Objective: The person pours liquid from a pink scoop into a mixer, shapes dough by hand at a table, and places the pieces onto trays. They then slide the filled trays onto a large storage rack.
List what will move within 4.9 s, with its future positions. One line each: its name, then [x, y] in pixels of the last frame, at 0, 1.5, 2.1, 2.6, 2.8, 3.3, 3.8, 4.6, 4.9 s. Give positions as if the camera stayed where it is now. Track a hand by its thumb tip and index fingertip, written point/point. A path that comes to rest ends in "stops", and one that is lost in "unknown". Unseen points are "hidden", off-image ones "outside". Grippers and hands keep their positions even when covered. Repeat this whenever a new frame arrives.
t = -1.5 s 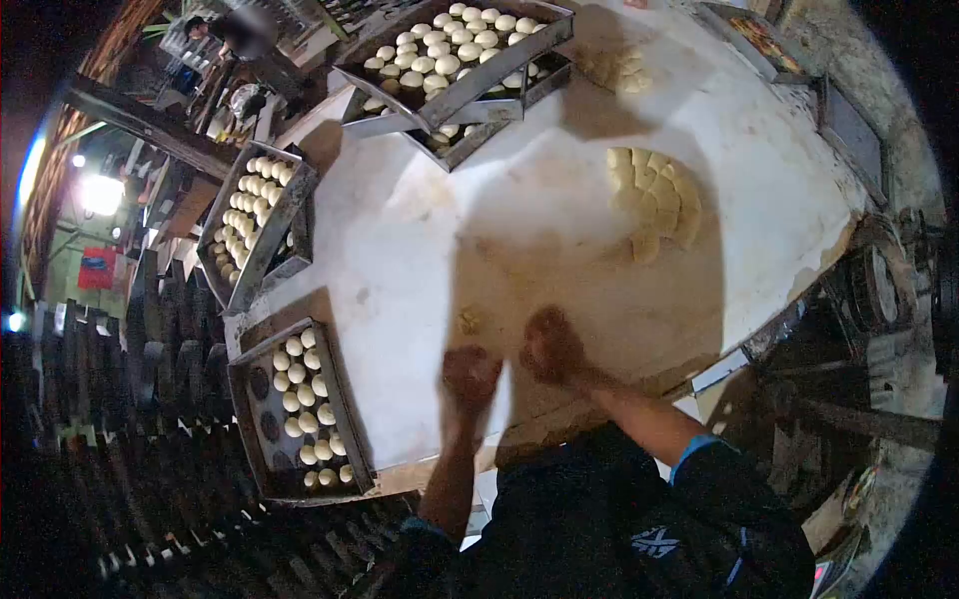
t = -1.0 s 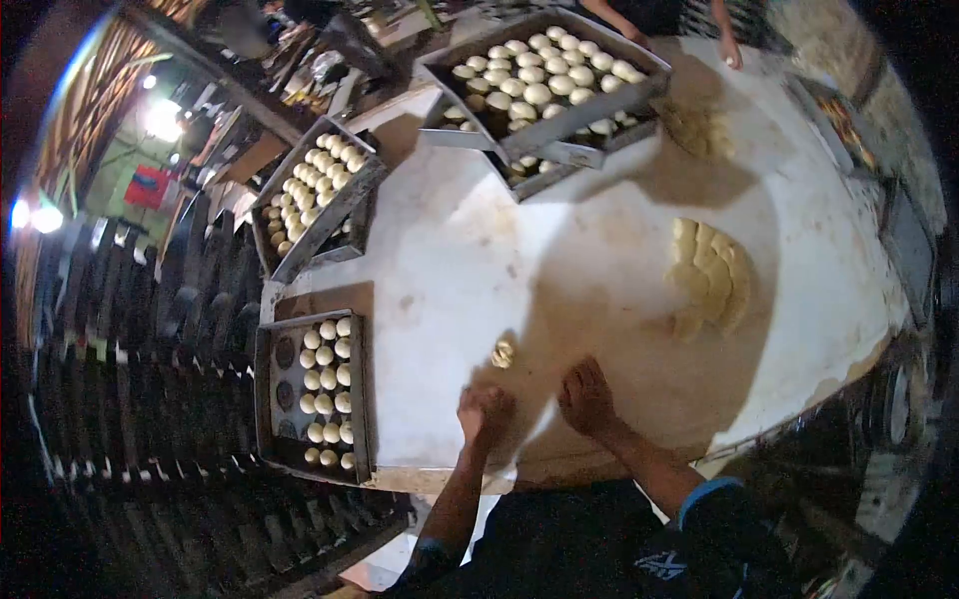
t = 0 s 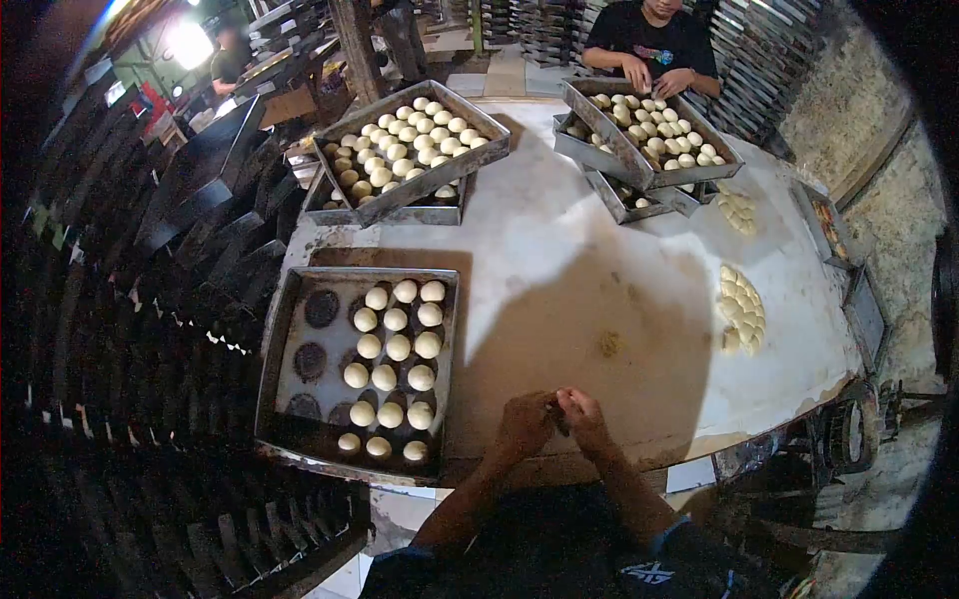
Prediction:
pale dough ball: [539, 410] [530, 380] [414, 412] [325, 431] stops
pale dough ball: [569, 407] [680, 358] [597, 363] [336, 407] stops
pale dough ball: hidden hidden hidden hidden hidden [722, 308] [687, 331] [530, 421] [589, 378]
pale dough ball: hidden hidden hidden hidden hidden hidden [695, 341] [697, 413] [670, 374]
left hand: [564, 410]/[563, 394] [546, 378]/[547, 367] [388, 418]/[385, 401] [337, 426]/[306, 404] [447, 350]/[427, 317] [736, 315]/[720, 297] [698, 336]/[685, 326] [554, 422]/[546, 413] [601, 379]/[594, 372]
right hand: [564, 394]/[555, 403] [667, 357]/[672, 350] [569, 370]/[569, 356] [378, 402]/[374, 385] [578, 343]/[584, 336] [722, 393]/[726, 390] [715, 386]/[717, 386] [697, 400]/[705, 397] [660, 375]/[666, 363]

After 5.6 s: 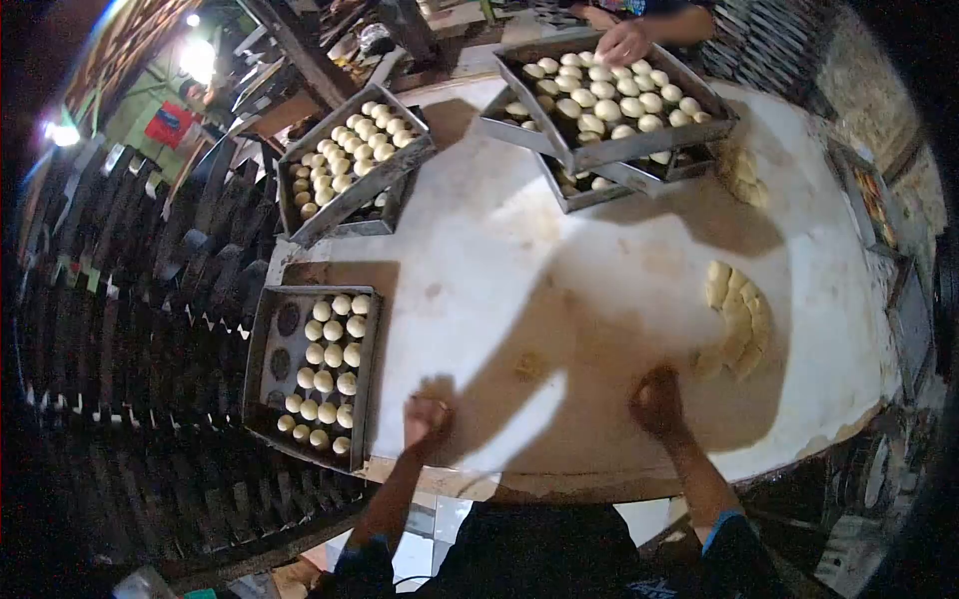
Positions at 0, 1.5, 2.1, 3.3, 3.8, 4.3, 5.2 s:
pale dough ball: [430, 413] hidden [483, 385] [290, 374] stops
pale dough ball: [649, 397] [617, 415] [571, 410] [289, 350] [298, 352] stops
pale dough ball: hidden hidden hidden hidden hidden [722, 355] [441, 424]
left hand: [459, 406]/[455, 392] [519, 402]/[516, 369] [491, 397]/[488, 389] [292, 384]/[281, 366] [477, 429]/[481, 396] [735, 358]/[728, 342] [457, 421]/[454, 411]
right hand: [633, 391]/[639, 384] [589, 406]/[605, 413] [563, 410]/[575, 401] [267, 366]/[263, 349] [538, 356]/[547, 358] [698, 429]/[707, 429] [525, 455]/[535, 444]

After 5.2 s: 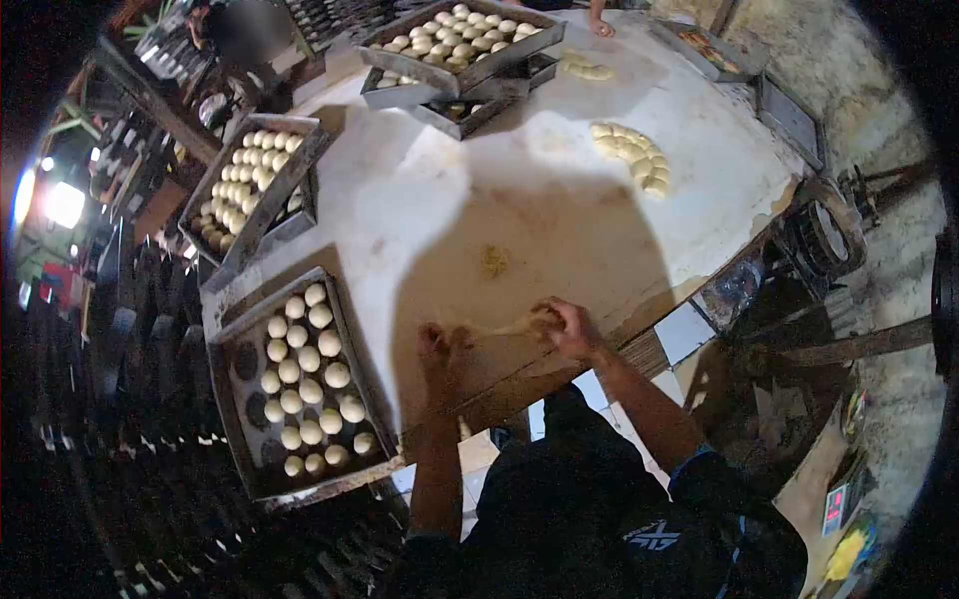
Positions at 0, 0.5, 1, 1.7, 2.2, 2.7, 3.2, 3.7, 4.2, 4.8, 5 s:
pale dough ball: [451, 337] [438, 304] [442, 305] [471, 321] [257, 375] [258, 360] stops
pale dough ball: [539, 319] [599, 237] [577, 230] [574, 250] [309, 299] [258, 336] stops
pale dough ball: hidden hidden hidden hidden hidden hidden [596, 175] [581, 176] [508, 294] [429, 326] [480, 305]
pale dough ball: hidden hidden hidden hidden hidden hidden [614, 176] [610, 172] [546, 293] [611, 263] [556, 283]
left hand: [462, 333]/[453, 329] [471, 297]/[446, 292] [456, 292]/[450, 290] [478, 311]/[471, 296] [255, 357]/[239, 352] [304, 344]/[286, 338] [612, 179]/[596, 168] [603, 166]/[591, 169] [515, 292]/[511, 283] [466, 310]/[448, 298] [505, 291]/[489, 287]
right hand: [543, 316]/[544, 306] [581, 241]/[589, 232] [567, 227]/[569, 218] [555, 240]/[558, 237] [293, 309]/[292, 285] [335, 297]/[333, 285] [638, 242]/[642, 237] [635, 216]/[640, 216] [538, 299]/[548, 290] [589, 265]/[602, 252] [548, 281]/[554, 266]

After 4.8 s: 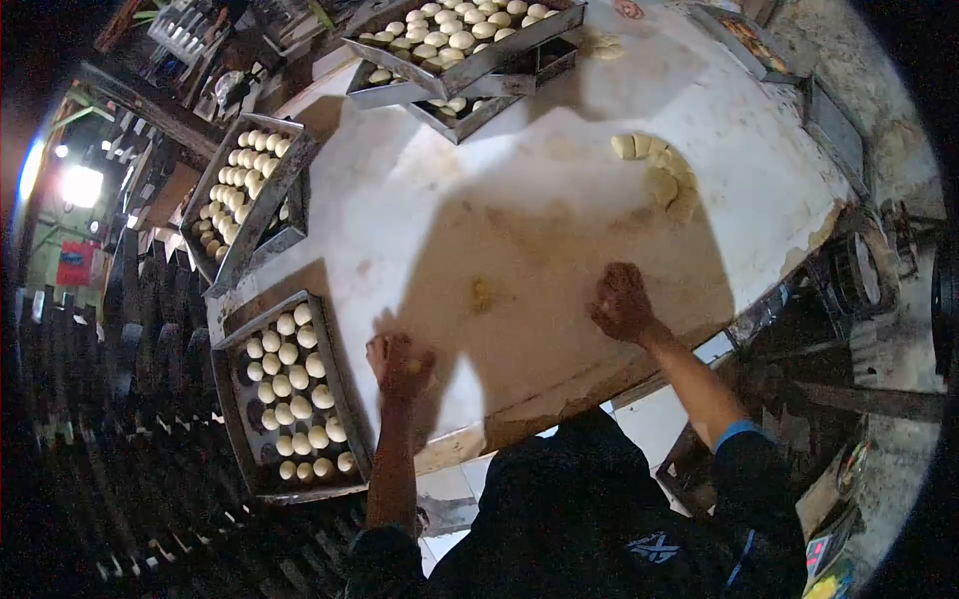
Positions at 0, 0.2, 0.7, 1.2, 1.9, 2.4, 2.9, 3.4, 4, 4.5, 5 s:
pale dough ball: [408, 364] [464, 340] [463, 363] [447, 352] [262, 476] stops
pale dough ball: [614, 302] [551, 319] [563, 320] [565, 288] [253, 470] [274, 469] stops
pale dough piece: [659, 183] [659, 183] [659, 183] hidden hidden hidden [665, 180] [510, 334] [378, 396] [401, 396] [389, 376]
pale dough piece: hidden hidden hidden hidden hidden hidden hidden [542, 322] [608, 313] [593, 287] [579, 257]
left hand: [441, 356]/[422, 344] [488, 332]/[471, 327] [468, 345]/[463, 339] [445, 356]/[437, 342] [253, 488]/[240, 480] [406, 327]/[385, 297] [685, 185]/[662, 169] [516, 335]/[515, 321] [414, 389]/[387, 381] [421, 377]/[400, 368] [401, 363]/[392, 358]
right hand: [586, 310]/[602, 295] [537, 324]/[547, 306] [551, 307]/[551, 292] [535, 281]/[543, 278] [244, 490]/[233, 481] [501, 291]/[505, 285] [675, 275]/[682, 270] [533, 333]/[541, 327] [582, 314]/[596, 296] [570, 297]/[573, 283] [558, 254]/[562, 246]

